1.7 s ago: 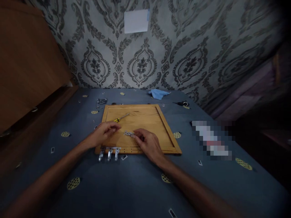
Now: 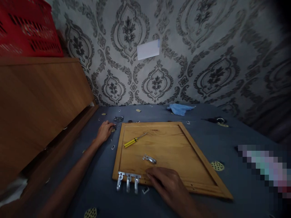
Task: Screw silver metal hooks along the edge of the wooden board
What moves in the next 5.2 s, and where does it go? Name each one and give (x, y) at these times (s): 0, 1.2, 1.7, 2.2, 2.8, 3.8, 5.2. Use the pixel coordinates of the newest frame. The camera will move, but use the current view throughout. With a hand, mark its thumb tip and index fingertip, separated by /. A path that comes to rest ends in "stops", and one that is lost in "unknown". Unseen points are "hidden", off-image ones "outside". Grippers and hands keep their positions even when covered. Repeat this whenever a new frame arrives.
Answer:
silver metal hook: (150, 159) (148, 159) (149, 160) (149, 164) (148, 183) (147, 185) (146, 185)
left hand: (115, 128)/(114, 124) (118, 133)/(118, 135) (136, 154)/(138, 157) (138, 157)/(141, 158) (143, 189)/(149, 172) (149, 197)/(151, 171) (144, 199)/(148, 166)
right hand: (149, 173)/(145, 176) (155, 163)/(150, 160) (153, 165)/(151, 166) (151, 169)/(151, 172) (146, 188)/(147, 197) (148, 194)/(150, 212) (152, 197)/(145, 190)

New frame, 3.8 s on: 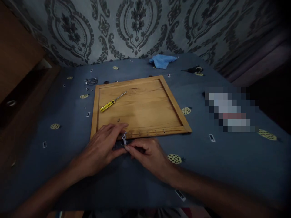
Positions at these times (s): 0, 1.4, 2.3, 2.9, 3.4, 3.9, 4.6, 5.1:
left hand: (127, 147)/(128, 127) (124, 149)/(126, 124) (121, 148)/(126, 124) (121, 148)/(125, 124) (121, 148)/(125, 124) (121, 148)/(125, 124) (122, 148)/(125, 124) (121, 151)/(123, 121)
right hand: (126, 145)/(128, 157) (130, 147)/(123, 143) (132, 147)/(126, 143) (132, 147)/(125, 143) (131, 148)/(124, 145) stops

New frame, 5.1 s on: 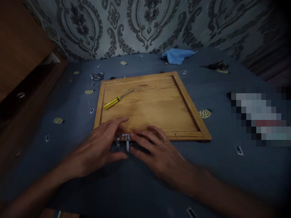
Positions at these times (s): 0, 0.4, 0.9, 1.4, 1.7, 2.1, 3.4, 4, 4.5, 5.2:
left hand: (123, 153)/(128, 120) (125, 151)/(130, 122) (119, 120)/(122, 114) (123, 117)/(125, 123) (107, 113)/(116, 115) (87, 126)/(89, 126) (126, 150)/(131, 127) stops
right hand: (135, 153)/(129, 149) (134, 153)/(129, 148) (133, 153)/(127, 148) (134, 151)/(127, 148) (135, 149)/(127, 148) (138, 150)/(127, 149) (136, 152)/(129, 149) (135, 152)/(129, 150) (139, 147)/(131, 147) (138, 148)/(128, 146)

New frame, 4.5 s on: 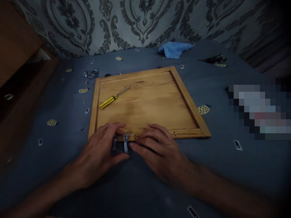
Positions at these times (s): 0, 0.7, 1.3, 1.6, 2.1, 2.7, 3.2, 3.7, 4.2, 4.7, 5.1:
left hand: (124, 152)/(126, 128) (125, 151)/(126, 127) (125, 151)/(126, 127) (125, 152)/(126, 128) (125, 151)/(126, 127) (126, 151)/(126, 129) (126, 153)/(126, 129) (124, 153)/(122, 125) (126, 153)/(125, 127) (119, 139)/(117, 118) (109, 107)/(109, 107)
right hand: (137, 148)/(129, 147) (136, 149)/(126, 147) (133, 150)/(126, 148) (132, 151)/(127, 148) (132, 151)/(127, 149) (132, 153)/(127, 149) (131, 153)/(127, 149) (132, 153)/(126, 148) (132, 153)/(127, 149) (133, 153)/(125, 149) (134, 151)/(126, 150)

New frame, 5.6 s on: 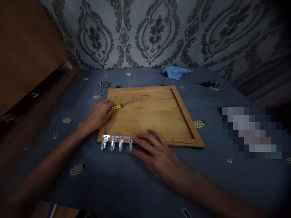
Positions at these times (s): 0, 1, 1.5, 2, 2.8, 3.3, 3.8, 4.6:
yellow-handled screwdriver: (122, 105) (120, 113) stops
left hand: (115, 109)/(116, 108) (112, 116)/(114, 115) (110, 115)/(114, 111) (114, 123)/(119, 120) (118, 157)/(129, 129) (112, 153)/(129, 128) (114, 151)/(129, 128) (129, 152)/(135, 130)

